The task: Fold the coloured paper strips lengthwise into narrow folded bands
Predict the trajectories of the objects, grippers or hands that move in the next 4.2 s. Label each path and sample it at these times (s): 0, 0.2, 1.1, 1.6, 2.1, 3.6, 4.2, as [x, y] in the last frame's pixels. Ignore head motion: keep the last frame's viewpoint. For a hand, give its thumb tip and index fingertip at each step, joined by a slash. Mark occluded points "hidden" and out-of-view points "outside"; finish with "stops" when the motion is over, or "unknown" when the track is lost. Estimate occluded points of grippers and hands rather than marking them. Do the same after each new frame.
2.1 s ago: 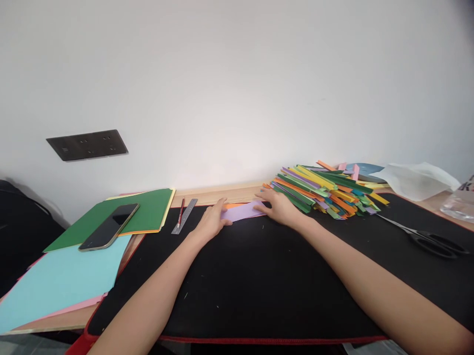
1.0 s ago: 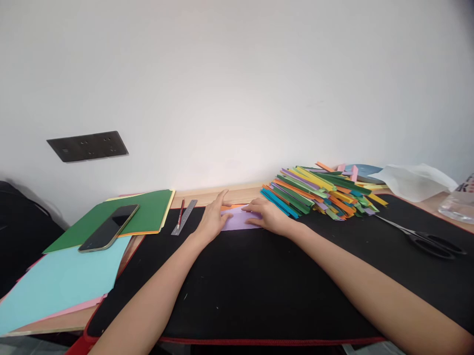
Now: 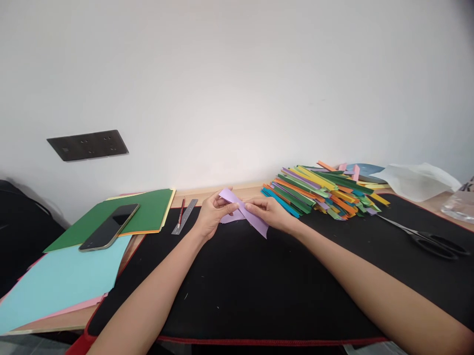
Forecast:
left hand: [238, 206]/[234, 189] [240, 208]/[233, 191] [236, 199]/[235, 193] [243, 206]/[230, 191] [243, 207]/[231, 190] [241, 206]/[239, 205] [239, 204]/[238, 202]
right hand: [246, 208]/[240, 210] [243, 220]/[235, 209] [242, 216]/[243, 222] [238, 217]/[241, 213] [239, 219]/[249, 224] [240, 223]/[237, 230] [240, 217]/[238, 228]

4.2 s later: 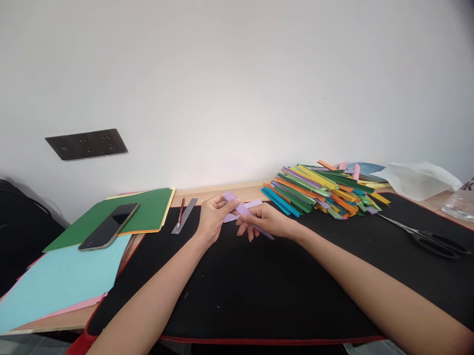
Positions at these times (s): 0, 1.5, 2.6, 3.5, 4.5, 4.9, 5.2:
purple paper strip: [245, 213] [247, 215] [248, 216] [242, 207] [236, 204] stops
right hand: [241, 217]/[238, 228] [240, 218]/[240, 230] [239, 218]/[239, 227] [245, 218]/[243, 223] stops

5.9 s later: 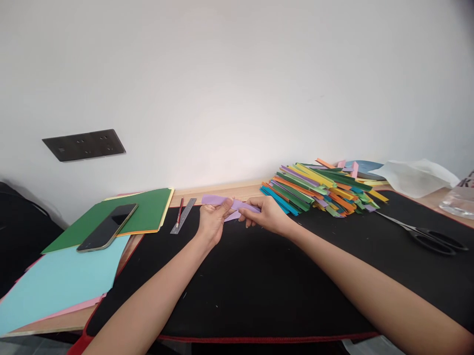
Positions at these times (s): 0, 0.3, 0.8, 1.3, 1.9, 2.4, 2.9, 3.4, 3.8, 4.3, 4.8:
purple paper strip: [232, 203] [227, 200] [224, 201] [224, 203] [213, 196] [222, 202] [231, 201] [232, 202] [236, 206] [229, 202] [240, 202]
left hand: [235, 199]/[234, 200] [232, 198]/[232, 198] [238, 202]/[236, 203] [236, 202]/[236, 205] [228, 196]/[225, 196] [237, 203]/[236, 206] [224, 192]/[225, 194] [214, 185]/[221, 188] [217, 187]/[226, 189] [203, 183]/[214, 187] [218, 186]/[229, 191]
right hand: [240, 211]/[242, 219] [242, 211]/[243, 216] [240, 212]/[243, 220] [239, 213]/[244, 222] [247, 207]/[252, 215] [241, 211]/[242, 216] [245, 215]/[247, 220] [245, 215]/[248, 220] [243, 217]/[244, 220] [242, 214]/[245, 220] [245, 194]/[238, 211]

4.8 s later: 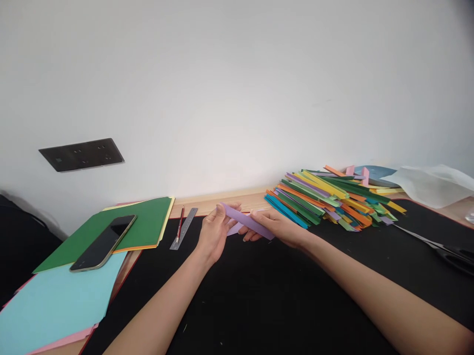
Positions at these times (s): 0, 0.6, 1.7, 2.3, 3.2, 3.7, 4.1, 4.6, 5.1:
purple paper strip: [247, 221] [242, 220] [250, 226] [254, 226] [257, 235] [255, 230] [251, 225] stops
left hand: [222, 203]/[234, 207] [239, 216]/[232, 203] [250, 224]/[251, 214] [248, 224]/[251, 212] [246, 221]/[251, 217] [242, 219]/[243, 216] [242, 219]/[244, 218] stops
right hand: [252, 212]/[244, 229] [244, 232]/[250, 238] [246, 225]/[249, 235] [248, 225]/[247, 236] [245, 230]/[237, 218] [245, 232]/[239, 225] [246, 231]/[244, 232] [246, 233]/[246, 236] [246, 232]/[247, 238]

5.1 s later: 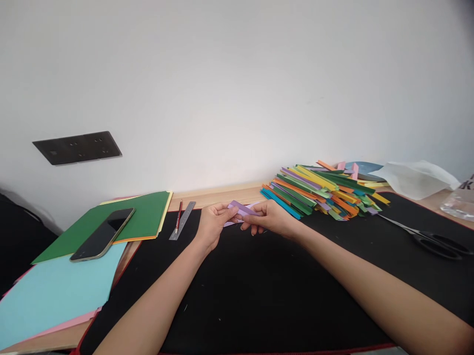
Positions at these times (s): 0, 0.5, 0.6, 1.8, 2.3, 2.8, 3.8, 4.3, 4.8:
purple paper strip: [245, 211] [246, 211] [246, 211] [247, 210] [246, 213] [246, 211] [236, 203] [232, 201] [227, 197]
left hand: [239, 208]/[240, 209] [240, 209]/[241, 210] [240, 209]/[241, 209] [241, 208]/[241, 209] [242, 212]/[241, 212] [244, 214]/[242, 214] [229, 200]/[226, 196] [228, 198]/[235, 204] [222, 195]/[227, 201]
right hand: [242, 218]/[243, 225] [242, 219]/[243, 225] [242, 219]/[243, 225] [244, 219]/[247, 225] [241, 218]/[246, 226] [241, 219]/[243, 226] [245, 215]/[243, 219] [246, 205]/[246, 210] [248, 207]/[246, 202]

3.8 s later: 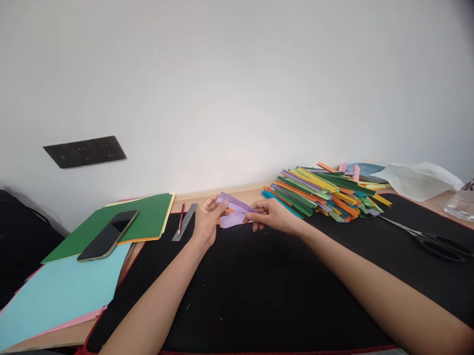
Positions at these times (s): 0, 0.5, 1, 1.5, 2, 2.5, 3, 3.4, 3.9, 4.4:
purple paper strip: [238, 204] [234, 202] [229, 198] stops
left hand: [231, 202]/[228, 197] [230, 200]/[237, 205] [224, 196]/[229, 202] [228, 198]/[231, 203] [225, 197]/[228, 202] [227, 198]/[227, 206] [227, 198]/[226, 207] [228, 198]/[227, 207] [225, 197]/[226, 201] [225, 197]/[222, 201]
right hand: [246, 216]/[245, 220] [248, 206]/[247, 212] [249, 209]/[248, 203] [249, 207]/[252, 207] [251, 207]/[255, 207] [250, 208]/[254, 206] [249, 208]/[254, 207] [250, 207]/[256, 205] [250, 206]/[254, 192] [252, 210]/[254, 207]

